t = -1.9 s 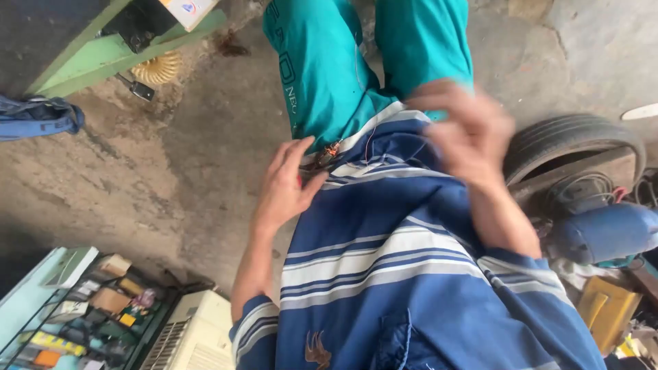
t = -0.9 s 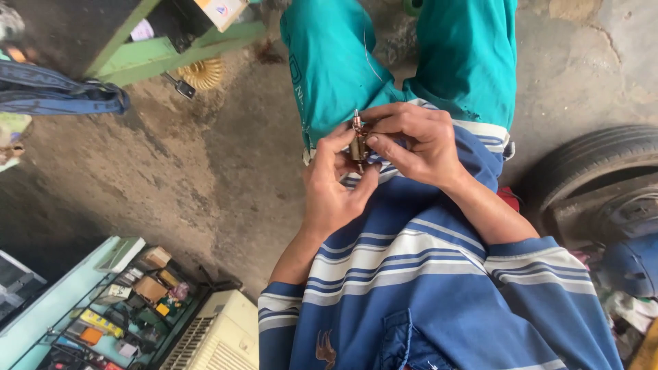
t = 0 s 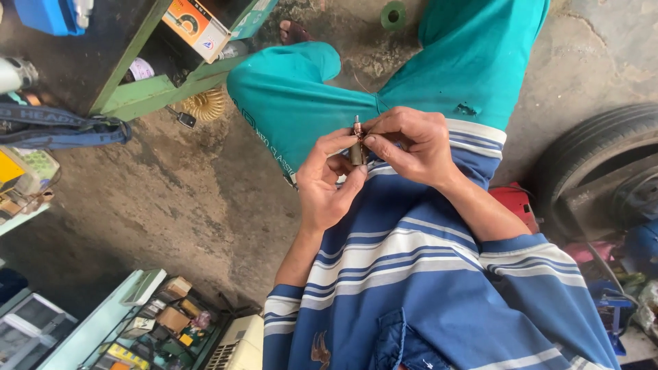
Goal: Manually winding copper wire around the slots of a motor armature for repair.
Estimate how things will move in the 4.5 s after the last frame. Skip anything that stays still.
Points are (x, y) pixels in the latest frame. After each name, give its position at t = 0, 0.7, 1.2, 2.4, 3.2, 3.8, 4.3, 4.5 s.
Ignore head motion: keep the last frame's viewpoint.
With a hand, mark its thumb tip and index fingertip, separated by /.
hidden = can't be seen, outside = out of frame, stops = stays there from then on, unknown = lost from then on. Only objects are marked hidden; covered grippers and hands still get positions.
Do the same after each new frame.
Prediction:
small motor armature: (358, 146) (345, 130) (343, 131) (342, 136) (345, 144) (342, 155) (339, 152) (338, 147)
thin copper wire: (360, 82) (350, 39) (374, 76) (381, 74) (390, 79) stops
left hand: (365, 164)/(356, 137) (358, 145)/(342, 134) (349, 149)/(334, 141) (345, 153)/(340, 144) (346, 157)/(342, 149) (337, 169)/(340, 159) (338, 165)/(338, 156) (341, 161)/(339, 151)
right hand: (367, 138)/(373, 140) (351, 125)/(359, 127) (349, 123)/(356, 126) (352, 120)/(361, 127) (350, 129)/(357, 127) (351, 140)/(357, 134) (345, 138)/(355, 136) (347, 133)/(352, 130)

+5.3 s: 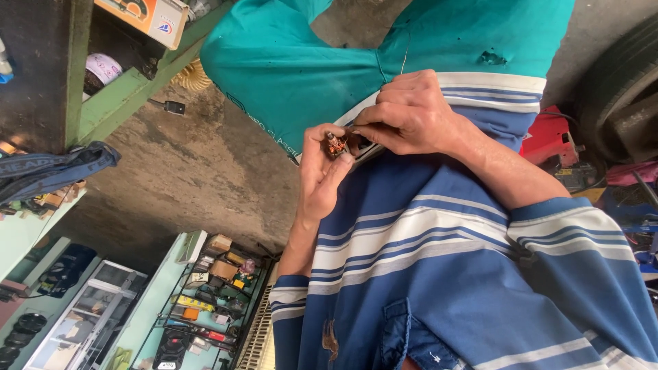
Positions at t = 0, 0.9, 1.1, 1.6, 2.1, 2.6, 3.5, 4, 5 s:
small motor armature: (336, 146) (330, 164) (369, 189) (412, 187) (453, 84) (469, 52) (447, 49) (448, 50) (462, 35)
yellow utility knife: hidden hidden hidden outside outside (611, 62) outside outside outside
thin copper wire: (404, 60) (407, 70) (426, 67) (467, 60) (500, 55) (522, 7) outside outside outside
left hand: (352, 154)/(343, 133) (364, 160)/(350, 160) (392, 187)/(392, 185) (433, 185)/(431, 185) (483, 82)/(480, 83) (500, 54)/(496, 47) (467, 44)/(470, 40) (470, 45)/(471, 44) (483, 36)/(483, 33)
right hand: (354, 125)/(360, 121) (369, 142)/(376, 139) (410, 173)/(413, 173) outside outside (547, 44)/(544, 38) outside/(543, 11) (545, 7)/(534, 11) (508, 24)/(513, 20)

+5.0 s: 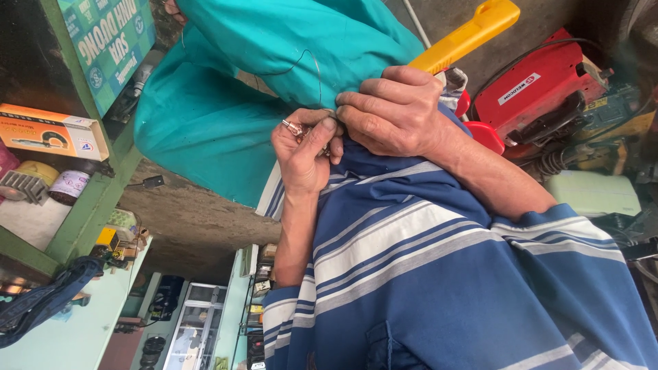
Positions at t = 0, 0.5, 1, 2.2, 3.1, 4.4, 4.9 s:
small motor armature: (305, 135) (307, 135) (307, 133) (311, 138) (320, 140) stops
yellow utility knife: (458, 44) (461, 52) (462, 54) (475, 78) (474, 96) stops
thin copper wire: (315, 64) (317, 62) (315, 64) (322, 60) (338, 49) (344, 47) (346, 47)
left hand: (328, 125)/(329, 122) (330, 124)/(331, 120) (329, 123)/(331, 119) (337, 122)/(340, 115) (344, 121)/(338, 119) stops

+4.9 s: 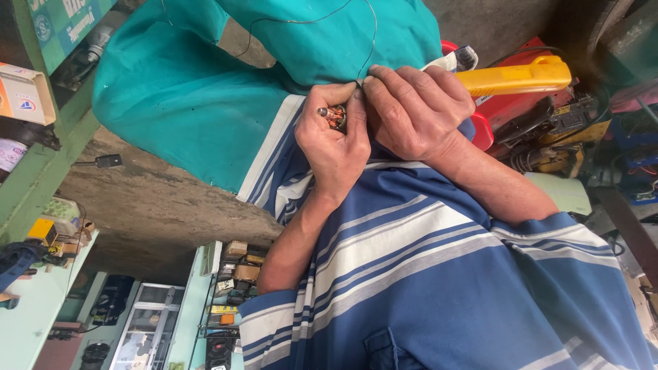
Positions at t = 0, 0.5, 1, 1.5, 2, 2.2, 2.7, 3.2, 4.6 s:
small motor armature: (335, 117) (333, 116) (321, 112) (319, 111) (317, 109) (313, 113) (320, 112) (321, 120) (315, 123)
yellow utility knife: (500, 79) (496, 72) (489, 60) (494, 56) (490, 52) (478, 47) (466, 18) (453, 10) (450, 21)
thin copper wire: (372, 14) (373, 14) (366, 17) (366, 18) (360, 18) (344, 26) (333, 39) (314, 71) (315, 26)
left hand: (360, 98)/(355, 95) (360, 98)/(355, 95) (355, 98)/(355, 91) (354, 98)/(355, 92) (348, 98)/(350, 94) (342, 105)/(345, 95) (349, 112)/(349, 103) (340, 109)/(347, 105) (318, 94)/(323, 101)
right hand: (367, 83)/(370, 79) (367, 80)/(369, 78) (371, 80)/(370, 81) (367, 82)/(367, 82) (370, 82)/(369, 83) (371, 89)/(371, 91) (367, 93)/(367, 97) (365, 87)/(368, 95) (355, 98)/(356, 96)

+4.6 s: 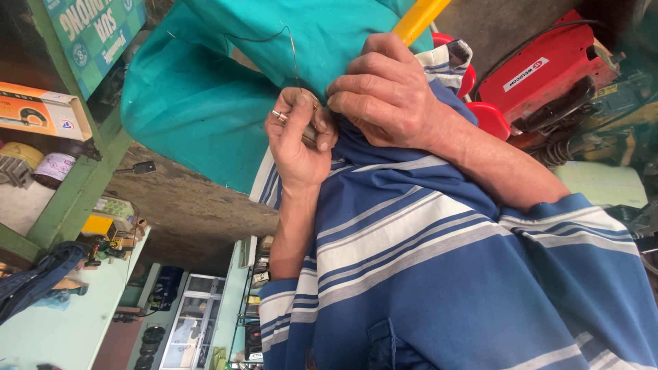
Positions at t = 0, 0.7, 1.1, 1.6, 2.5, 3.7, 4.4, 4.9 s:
small motor armature: (299, 127) (298, 123) (298, 123) (298, 124) (312, 127) stops
yellow utility knife: (418, 17) (416, 19) (413, 20) (412, 22) (401, 40) (404, 27) (409, 25) (433, 27)
thin copper wire: (290, 35) (302, 33) (300, 32) (300, 33) (260, 43) (271, 46) (276, 43) (294, 34)
left hand: (299, 99)/(306, 106) (306, 97)/(314, 107) (306, 95)/(311, 107) (308, 96)/(312, 106) (289, 103)/(300, 105) (292, 109)/(304, 110) (294, 105)/(307, 108) (313, 113)/(323, 104)
right hand: (331, 102)/(331, 100) (324, 99)/(329, 99) (328, 100)/(332, 104) (324, 99)/(331, 102) (322, 112)/(322, 112) (319, 119)/(320, 116) (319, 113)/(324, 115) (381, 64)/(383, 63)

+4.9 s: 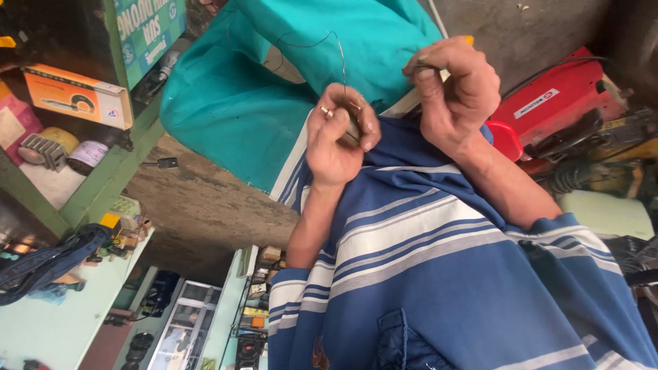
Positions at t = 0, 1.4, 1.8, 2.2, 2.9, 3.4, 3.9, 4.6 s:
small motor armature: (342, 125) (324, 136) (325, 137) (332, 132) (339, 138) (337, 138) (337, 134) (334, 133)
yellow utility knife: (465, 42) (458, 62) (464, 75) (453, 125) (459, 118) (462, 108) (464, 108) (467, 100)
thin copper wire: (337, 40) (324, 69) (360, 108) (391, 46) (346, 37) (341, 43) (343, 47) (361, 42)
left hand: (345, 112)/(356, 105) (345, 127)/(354, 123) (342, 115)/(346, 113) (347, 111)/(350, 107) (357, 115)/(357, 113) (358, 117)/(360, 116) stops
right hand: (413, 72)/(415, 71) (374, 130)/(378, 136) (384, 104)/(389, 105) (366, 133)/(368, 133) (360, 110)/(363, 108) (362, 112)/(362, 113) (368, 108)/(370, 113) (365, 113)/(366, 116)

